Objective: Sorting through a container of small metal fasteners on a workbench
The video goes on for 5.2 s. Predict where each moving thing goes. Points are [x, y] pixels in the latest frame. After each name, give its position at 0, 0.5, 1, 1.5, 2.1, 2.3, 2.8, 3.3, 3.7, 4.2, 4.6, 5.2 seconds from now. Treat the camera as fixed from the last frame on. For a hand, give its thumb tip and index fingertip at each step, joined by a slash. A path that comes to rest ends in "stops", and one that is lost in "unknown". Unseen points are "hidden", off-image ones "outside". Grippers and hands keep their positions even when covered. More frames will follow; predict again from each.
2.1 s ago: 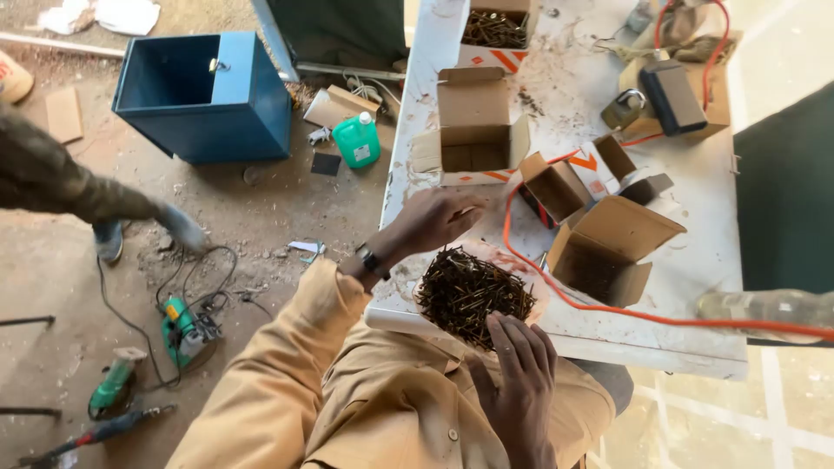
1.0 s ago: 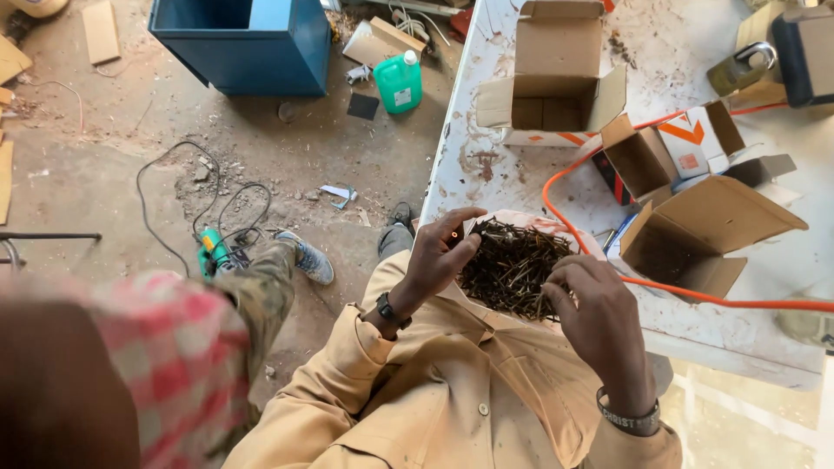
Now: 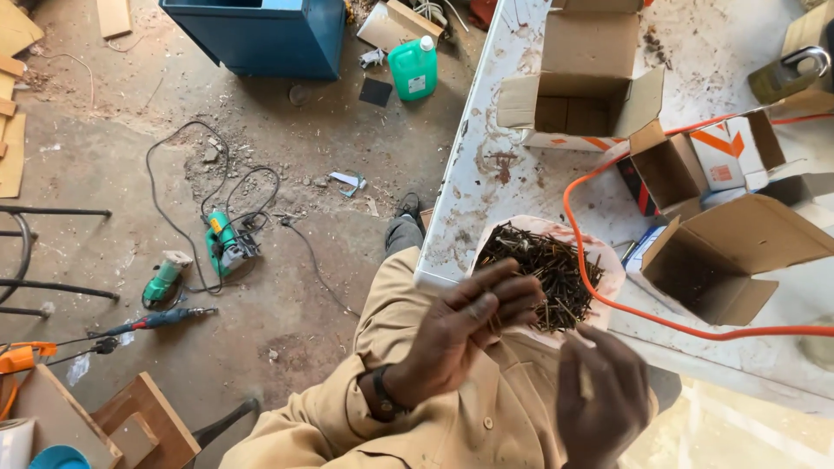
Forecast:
left hand: [494, 300]/[515, 265] [482, 271]/[497, 245] [509, 274]/[539, 259] [493, 250]/[512, 253] [522, 270]/[535, 276] [538, 301]/[551, 290] [543, 312]/[550, 302] [496, 251]/[500, 278] [512, 260]/[524, 268] [541, 275]/[553, 276] [537, 258]/[548, 268] [542, 265]/[539, 274]
right hand: [569, 338]/[568, 340] [528, 319]/[556, 312] [552, 310]/[558, 292] [568, 320]/[572, 309] [563, 318]/[558, 314] [559, 315]/[556, 293] [536, 323]/[544, 321] [539, 308]/[535, 293] [520, 305]/[523, 306] [548, 284]/[555, 272] [555, 280]/[556, 267] [546, 311]/[545, 307]

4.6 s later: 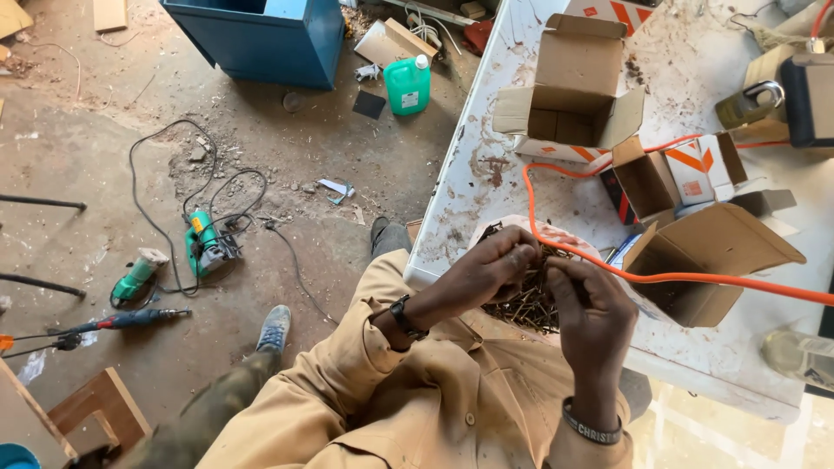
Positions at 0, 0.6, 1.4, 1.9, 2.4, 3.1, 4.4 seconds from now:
left hand: [531, 249]/[540, 259] [535, 255]/[532, 264] [527, 262]/[531, 276] [524, 238]/[520, 254] [525, 250]/[540, 261] [520, 245]/[535, 238] [510, 232]/[515, 252]
right hand: [548, 268]/[549, 256] [536, 303]/[536, 299] [539, 298]/[534, 291] [537, 310]/[523, 286] [532, 287]/[539, 282] [536, 291]/[531, 285] [515, 286]/[517, 276]

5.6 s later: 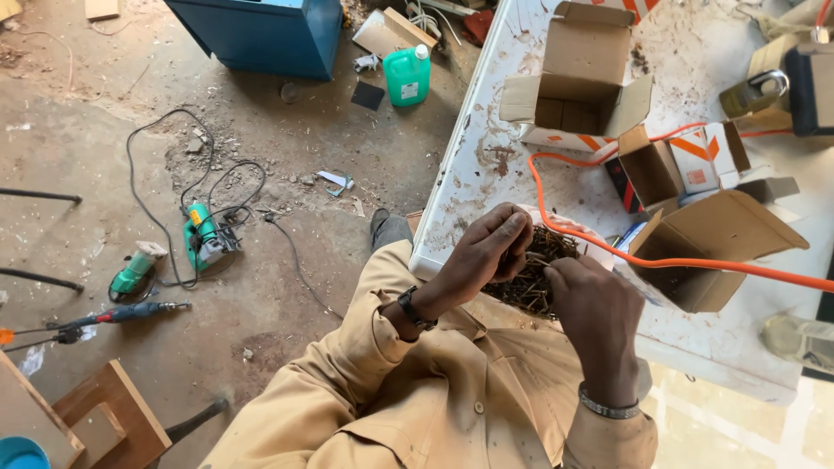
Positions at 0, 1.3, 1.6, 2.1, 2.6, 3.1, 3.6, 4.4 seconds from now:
handful of long brass screws: hidden [521, 318] [518, 296] [514, 262] [510, 231] [514, 228] [519, 235] [526, 241]
left hand: [515, 215]/[531, 235] [518, 272]/[532, 293] [494, 214]/[498, 246] [460, 203]/[470, 215] [480, 182]/[541, 175] [501, 187]/[544, 170] [515, 199]/[545, 174] [524, 220]/[546, 230]
right hand: [549, 265]/[558, 271] [571, 351]/[571, 326] [558, 344]/[566, 330] [532, 279]/[533, 268] [528, 280]/[526, 270] [549, 273]/[537, 266] [534, 251]/[544, 232] [511, 272]/[517, 255]

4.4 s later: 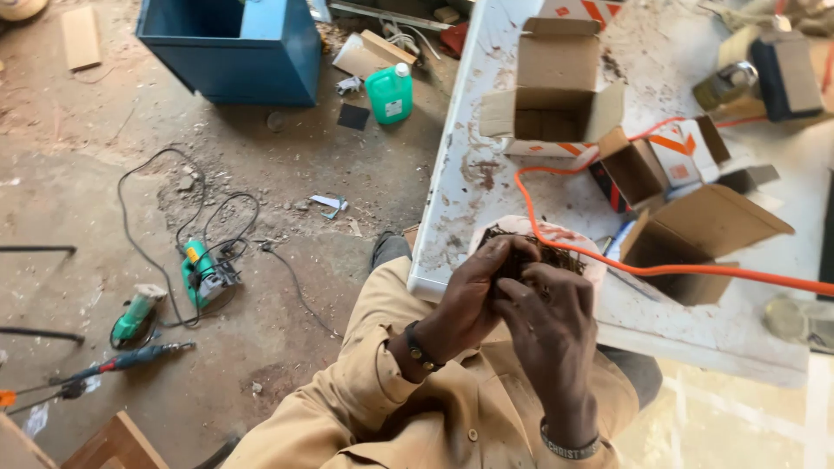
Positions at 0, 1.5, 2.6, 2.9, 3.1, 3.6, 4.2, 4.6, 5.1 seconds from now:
handful of long brass screws: [511, 264] [503, 248] [495, 247] [497, 248] [498, 249] [501, 250] [498, 249] [504, 248] [517, 270]
left hand: [507, 244]/[529, 252] [505, 208]/[525, 227] [488, 203]/[523, 223] [491, 206]/[525, 225] [492, 205]/[526, 225] [496, 208]/[529, 227] [499, 209]/[519, 232] [500, 206]/[523, 228] [506, 227]/[552, 241]
right hand: [499, 297]/[503, 280] [543, 299]/[536, 290] [531, 278]/[546, 282] [541, 267]/[543, 268] [527, 301]/[535, 290] [601, 280]/[599, 275] [544, 309]/[557, 324] [548, 291]/[552, 292] [521, 282]/[546, 269]

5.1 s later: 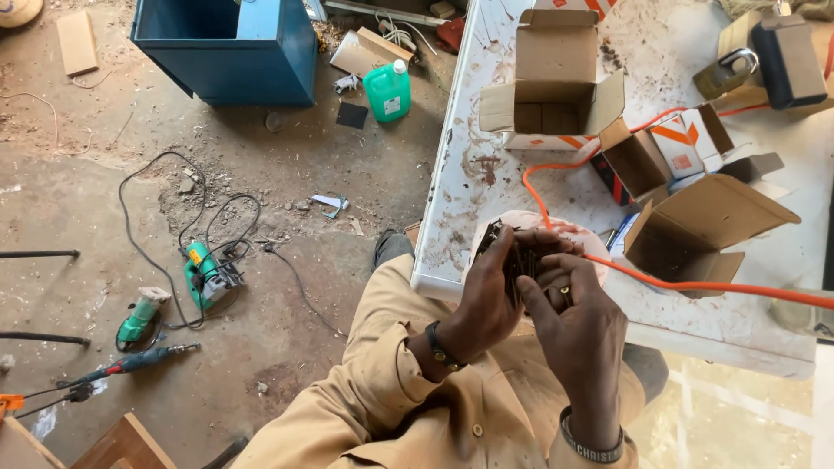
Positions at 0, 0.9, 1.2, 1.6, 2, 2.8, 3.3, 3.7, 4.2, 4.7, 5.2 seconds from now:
handful of long brass screws: [520, 268] [543, 286] [559, 285] hidden hidden [670, 275] [645, 251] hidden hidden hidden hidden
left hand: [508, 226]/[554, 239] [534, 254]/[569, 257] [539, 263]/[571, 271] [573, 278]/[596, 271] [591, 296]/[612, 269] [549, 265]/[561, 257] [527, 257]/[537, 232] [485, 267]/[506, 216] [482, 248]/[498, 213] [496, 252]/[506, 221] [486, 286]/[512, 252]
right hand: [525, 280]/[549, 267] [531, 308]/[553, 290] [543, 308]/[549, 311] [566, 290]/[550, 291] [584, 297]/[561, 274] [651, 282]/[642, 282] [667, 253]/[665, 250] [659, 267]/[654, 254] [601, 287]/[605, 305] [588, 224]/[590, 232] [533, 276]/[578, 219]

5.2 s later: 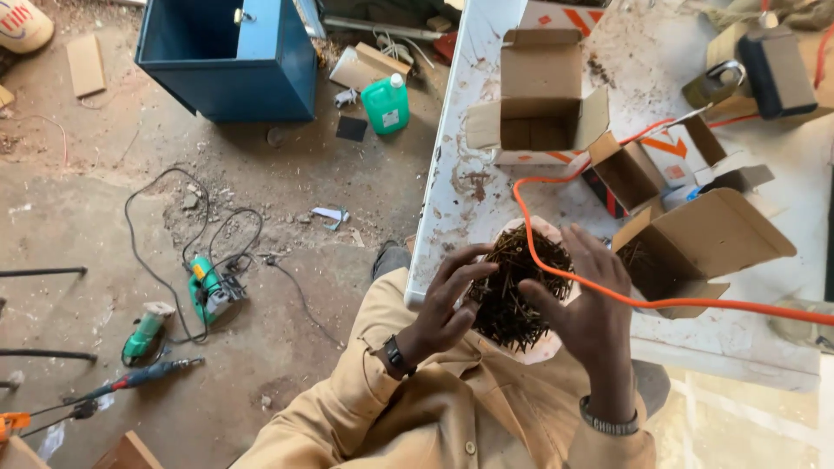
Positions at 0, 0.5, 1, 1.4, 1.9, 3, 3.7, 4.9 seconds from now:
orange power cable: [597, 287] [617, 274] stops
single brass screw: hidden hidden hidden hidden hidden hidden [541, 267] [526, 308]
left hand: [472, 300]/[496, 266] [464, 303]/[465, 301] [475, 310]/[487, 257] [474, 317]/[498, 264] [471, 306]/[484, 262] [468, 309]/[486, 262] [465, 314]/[484, 264] [517, 308]/[522, 291]
right hand: [518, 289]/[563, 231] [645, 272]/[631, 263] [585, 316]/[598, 340] [535, 265]/[538, 230] [525, 333]/[517, 311] [537, 258]/[539, 253] [550, 262]/[536, 265] [522, 316]/[534, 302]

